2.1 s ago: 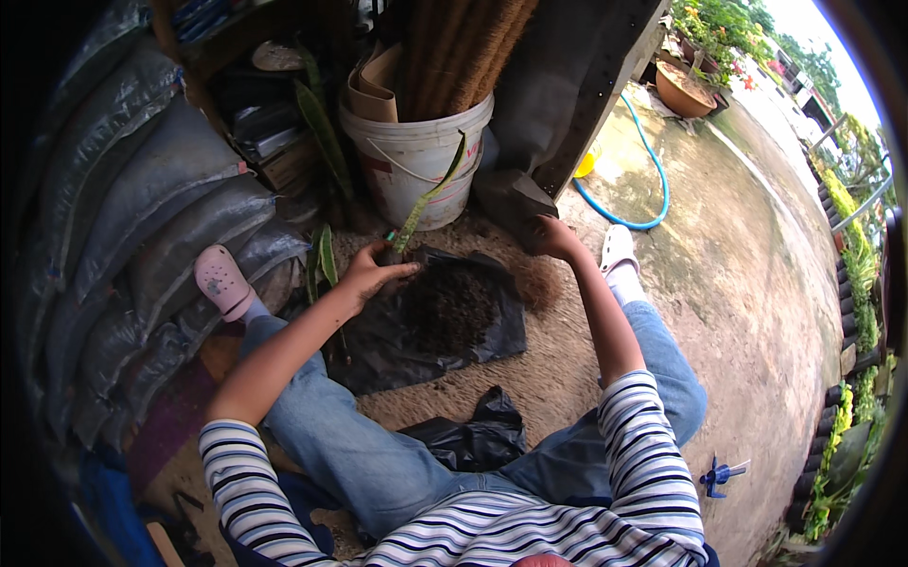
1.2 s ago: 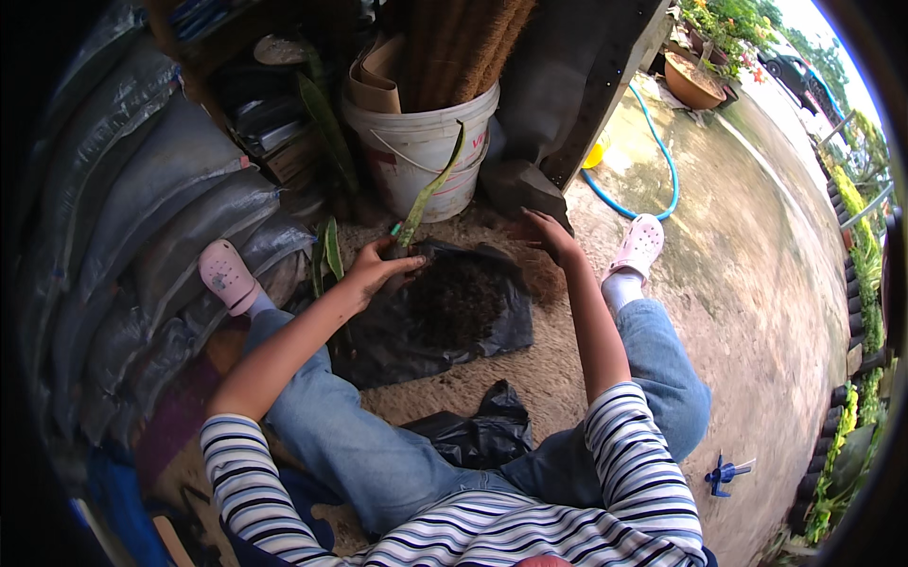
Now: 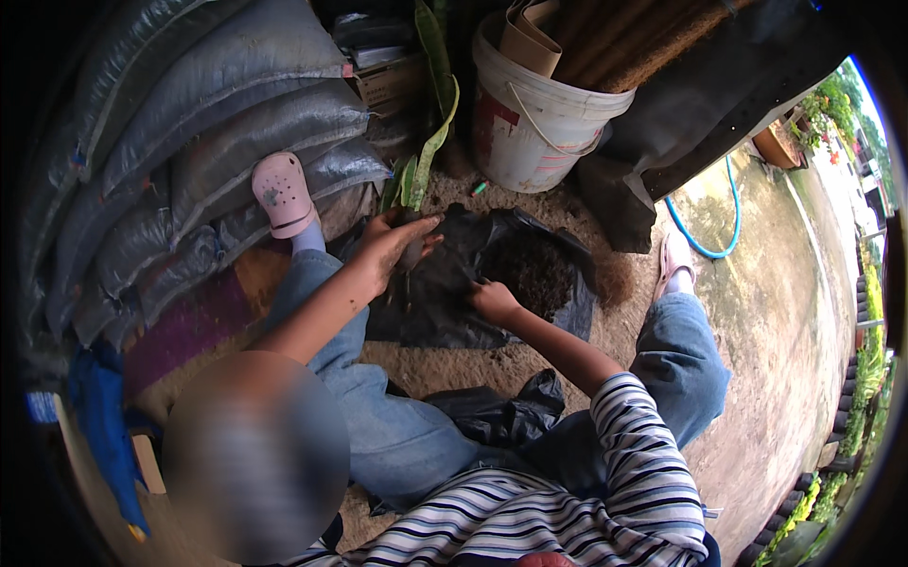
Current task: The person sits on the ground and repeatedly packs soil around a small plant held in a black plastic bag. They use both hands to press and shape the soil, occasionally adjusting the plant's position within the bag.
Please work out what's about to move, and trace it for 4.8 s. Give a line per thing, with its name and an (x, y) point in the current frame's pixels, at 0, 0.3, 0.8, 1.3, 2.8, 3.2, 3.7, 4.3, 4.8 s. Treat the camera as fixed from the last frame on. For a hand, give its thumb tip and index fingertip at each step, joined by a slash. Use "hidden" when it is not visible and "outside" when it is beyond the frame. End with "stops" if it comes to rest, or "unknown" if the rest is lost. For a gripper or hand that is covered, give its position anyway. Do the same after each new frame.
snake plant cutting with soil ball: (421, 181) (418, 180) (461, 150) (468, 150) stops
left hand: (433, 219)/(430, 217) (432, 212)/(430, 210) (475, 177)/(472, 171) (481, 174)/(483, 172) (478, 179)/(477, 176) stops
right hand: (478, 302)/(476, 301) (474, 276)/(470, 274) (514, 217)/(499, 222) (540, 212)/(530, 233) (532, 210)/(513, 202) (518, 220)/(510, 207) (520, 219)/(511, 212) stops

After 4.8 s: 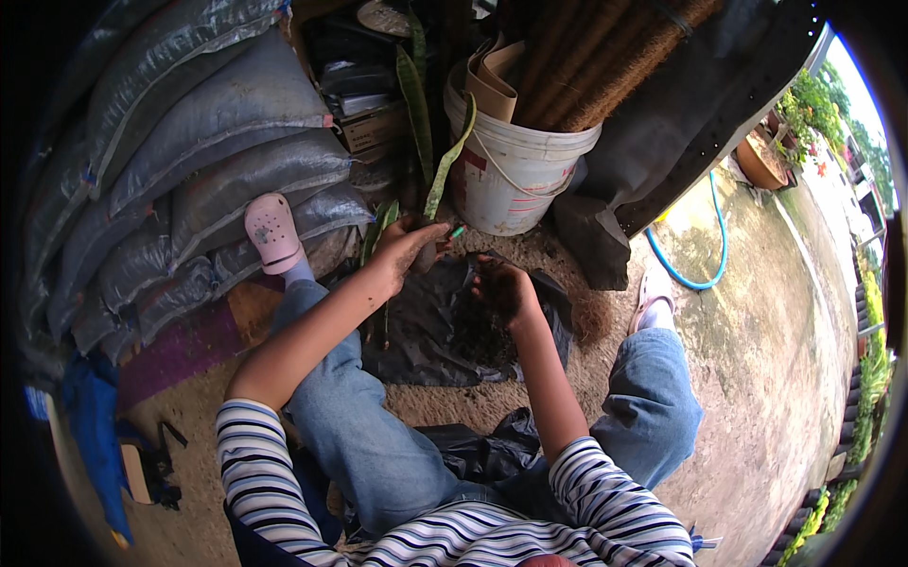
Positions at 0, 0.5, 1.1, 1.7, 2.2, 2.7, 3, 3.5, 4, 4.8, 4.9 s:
snake plant cutting with soil ball: (434, 198) (434, 199) (436, 199) (436, 200) (435, 201) (437, 202) (438, 202) (438, 201) (445, 205) (452, 207) (459, 205)
left hand: (442, 227)/(441, 224) (443, 227)/(442, 223) (443, 226)/(444, 224) (444, 225)/(443, 225) (445, 228)/(443, 225) (446, 226)/(444, 227) (448, 227)/(444, 228) (446, 228)/(446, 226) (450, 233)/(448, 233) (461, 230)/(455, 231) (464, 232)/(458, 232)
right hand: (489, 267)/(480, 257) (491, 260)/(476, 258) (487, 265)/(483, 260) (495, 270)/(484, 256) (490, 271)/(486, 264) (502, 265)/(491, 264) (503, 268)/(497, 262) (509, 273)/(502, 258) (518, 271)/(517, 268) (596, 244)/(590, 241) (602, 243)/(592, 240)

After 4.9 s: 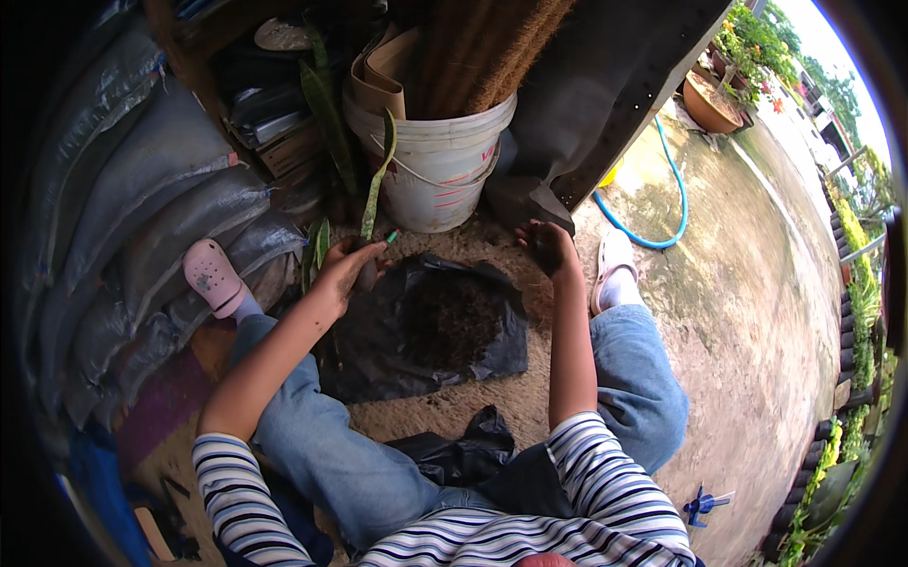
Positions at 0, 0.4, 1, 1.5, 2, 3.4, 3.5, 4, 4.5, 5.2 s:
snake plant cutting with soil ball: (369, 218) (360, 222) (332, 225) (327, 227) (334, 225) (332, 225) (331, 226) (335, 219) (327, 239) (337, 253)
left hand: (377, 245)/(374, 245) (372, 246)/(370, 246) (346, 247)/(345, 244) (344, 247)/(342, 244) (348, 246)/(346, 244) (347, 246)/(347, 244) (347, 246)/(347, 244) (343, 238)/(347, 240) (332, 258)/(338, 267) (347, 269)/(353, 274)
right hand: (537, 222)/(526, 220) (499, 248)/(484, 238) (450, 266)/(441, 280) (468, 265)/(453, 284) (459, 264)/(445, 267) (466, 263)/(459, 295) (471, 265)/(461, 294) (452, 262)/(435, 266) (466, 269)/(460, 290) (422, 267)/(411, 258)

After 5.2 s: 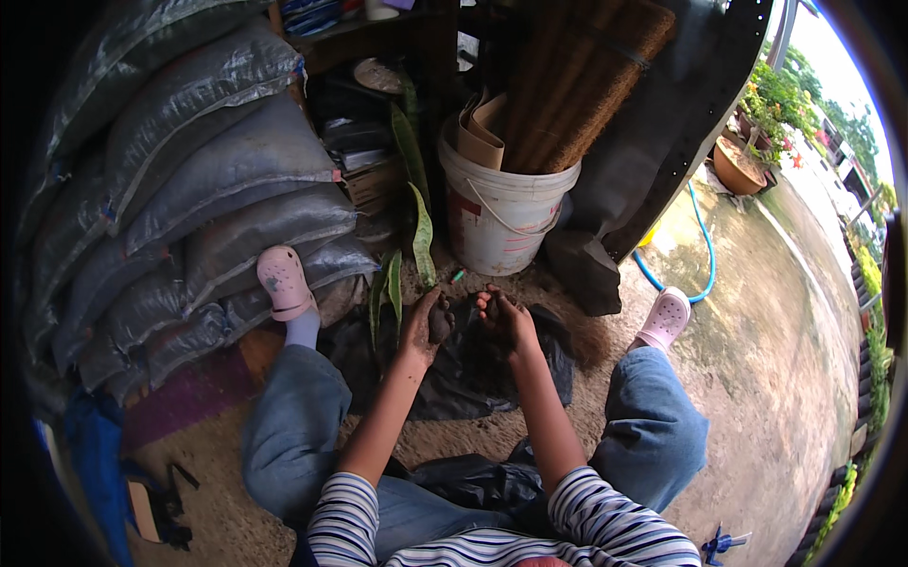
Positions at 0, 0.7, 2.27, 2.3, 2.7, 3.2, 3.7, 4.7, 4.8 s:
snake plant cutting with soil ball: (427, 274) (404, 289) (404, 301) stops
left hand: (435, 289)/(438, 294) (412, 304)/(418, 308) stops
right hand: (497, 297)/(486, 289) (461, 300)/(454, 291) (468, 310)/(454, 306) (468, 310)/(455, 307) (468, 308)/(454, 305) (467, 307)/(454, 302) (454, 319)/(452, 310) (458, 325)/(462, 307) (458, 320)/(462, 306)

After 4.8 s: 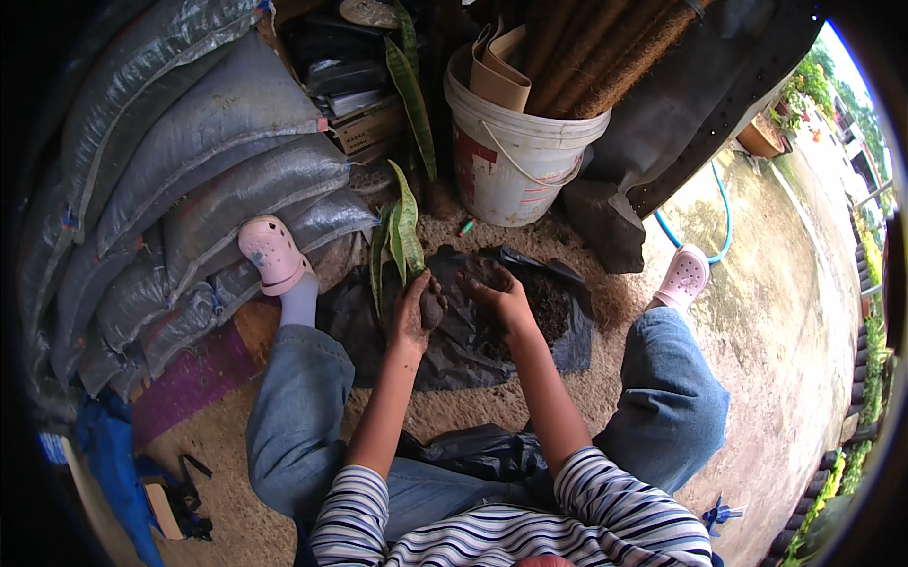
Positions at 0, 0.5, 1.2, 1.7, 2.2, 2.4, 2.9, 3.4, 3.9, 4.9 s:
snake plant cutting with soil ball: (413, 262) (410, 259) (423, 259) (428, 265) (439, 259) (434, 260) (433, 256) (420, 257) (426, 256) (432, 270)
left hand: (423, 273)/(429, 278) (396, 269)/(429, 267) (412, 271)/(448, 261) (421, 275)/(452, 266) (430, 286)/(453, 275) (427, 278)/(459, 271) (442, 290)/(457, 270) (410, 269)/(447, 262) (407, 272)/(439, 270) (412, 284)/(445, 282)
right hand: (473, 284)/(476, 266) (492, 273)/(491, 265) (471, 283)/(460, 268) (452, 303)/(459, 266) (439, 324)/(449, 279) (449, 311)/(461, 271) (445, 301)/(440, 272) (492, 277)/(506, 262) (432, 307)/(438, 276) (417, 320)/(416, 298)

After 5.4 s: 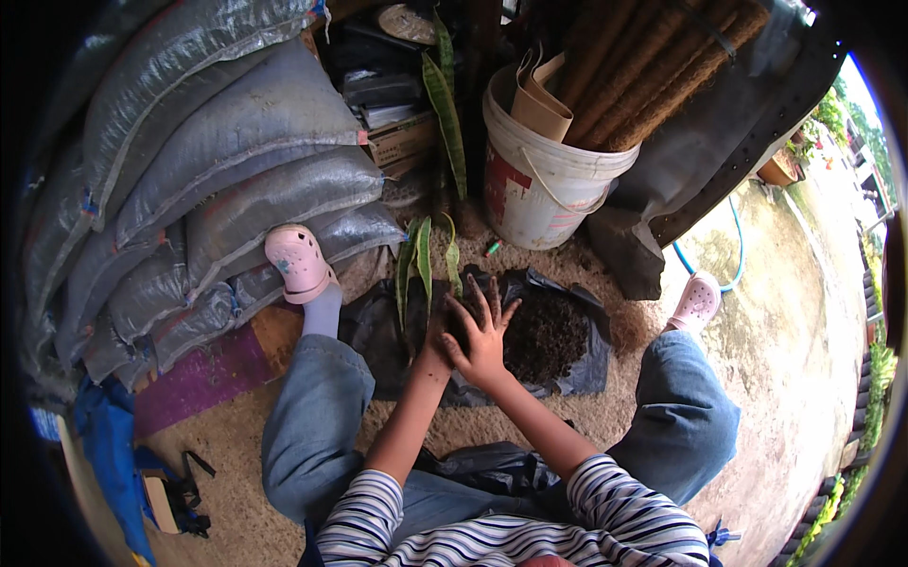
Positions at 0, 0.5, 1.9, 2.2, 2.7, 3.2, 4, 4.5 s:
snake plant cutting with soil ball: (457, 285) (470, 271) (457, 269) (470, 281) (447, 296) (454, 322) (465, 283) (460, 274)
left hand: (440, 289)/(477, 282) (455, 285)/(486, 281) (451, 263)/(486, 263) (480, 284)/(486, 295) (445, 278)/(481, 277) (453, 302)/(486, 301) (474, 284)/(488, 286) (465, 279)/(484, 275)
right hand: (453, 326)/(453, 302) (476, 321)/(477, 293) (486, 312)/(515, 277) (478, 333)/(476, 311) (532, 300)/(510, 296) (530, 309)/(505, 315) (475, 333)/(474, 319) (491, 321)/(502, 289)

